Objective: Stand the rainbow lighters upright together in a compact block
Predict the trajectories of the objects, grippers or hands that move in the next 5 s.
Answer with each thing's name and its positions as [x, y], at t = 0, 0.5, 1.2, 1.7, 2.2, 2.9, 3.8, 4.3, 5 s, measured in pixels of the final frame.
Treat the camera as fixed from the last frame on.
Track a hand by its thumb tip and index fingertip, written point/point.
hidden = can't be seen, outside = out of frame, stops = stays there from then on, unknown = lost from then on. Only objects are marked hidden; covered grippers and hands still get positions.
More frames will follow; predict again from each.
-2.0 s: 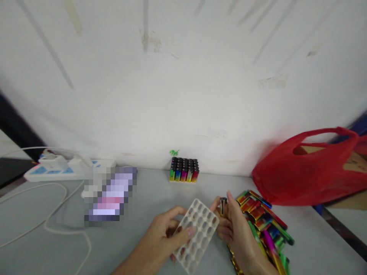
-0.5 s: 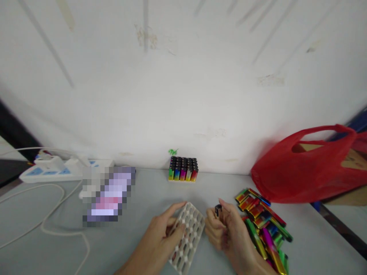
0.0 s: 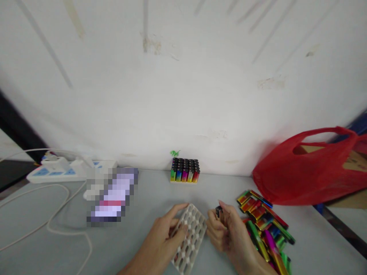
white plastic slotted tray: [189, 239] [189, 239] [189, 240] [188, 239] [188, 239] [187, 240] [188, 235] [193, 227] [195, 221]
gold lighter with black top: [220, 214] [218, 214] [218, 215] [218, 214] [219, 215] [217, 216] [224, 213] [224, 213] [229, 207]
left hand: [192, 225]/[190, 208] [192, 225]/[192, 210] [191, 227]/[192, 212] [192, 228]/[191, 213] [194, 228]/[193, 214] [195, 227]/[193, 213] [191, 222]/[194, 212] [189, 231]/[194, 211] [185, 222]/[189, 201]
right hand: [217, 201]/[222, 230] [215, 201]/[220, 229] [214, 202]/[218, 230] [214, 203]/[218, 232] [215, 203]/[219, 232] [214, 204]/[218, 233] [219, 200]/[224, 228] [224, 196]/[219, 227] [226, 194]/[228, 221]

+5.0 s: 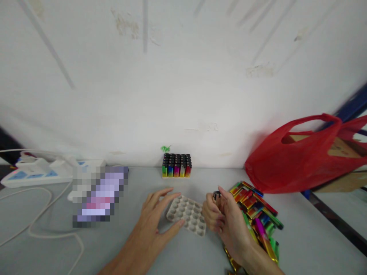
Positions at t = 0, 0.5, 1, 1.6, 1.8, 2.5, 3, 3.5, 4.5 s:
white plastic slotted tray: [187, 215] [185, 231] [183, 233] [190, 245] [191, 246] [191, 249] [191, 245] [188, 242] [189, 242]
gold lighter with black top: [217, 199] [214, 206] [213, 203] [191, 213] [189, 213] [186, 213] [179, 211] stops
gold lighter with black top: hidden hidden hidden hidden hidden hidden [225, 223] [218, 213] [208, 204]
left hand: [177, 217]/[181, 196] [173, 217]/[188, 219] [178, 274]/[184, 200] [184, 255]/[189, 207] [184, 250]/[189, 207] [185, 249]/[190, 208] [182, 252]/[186, 203] [180, 244]/[184, 202] [178, 223]/[184, 204]
right hand: [216, 186]/[218, 212] [209, 194]/[219, 219] [214, 186]/[206, 206] [190, 209]/[194, 210] [187, 211]/[193, 210] [176, 220]/[184, 214] [222, 222]/[221, 213] [219, 216]/[220, 216] [204, 192]/[213, 218]

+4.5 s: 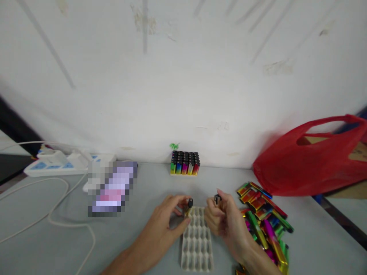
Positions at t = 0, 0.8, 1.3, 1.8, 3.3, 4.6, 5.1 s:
gold lighter with black top: [218, 202] [220, 203] [218, 197] [209, 204] [208, 208] stops
green and gold lighter: hidden hidden hidden hidden [212, 200] [229, 200] [226, 200]
right hand: [215, 191]/[222, 216] [217, 192]/[222, 218] [225, 184]/[214, 193] [214, 192]/[207, 200] [216, 205]/[207, 194] [228, 186]/[230, 213] [222, 184]/[221, 206]

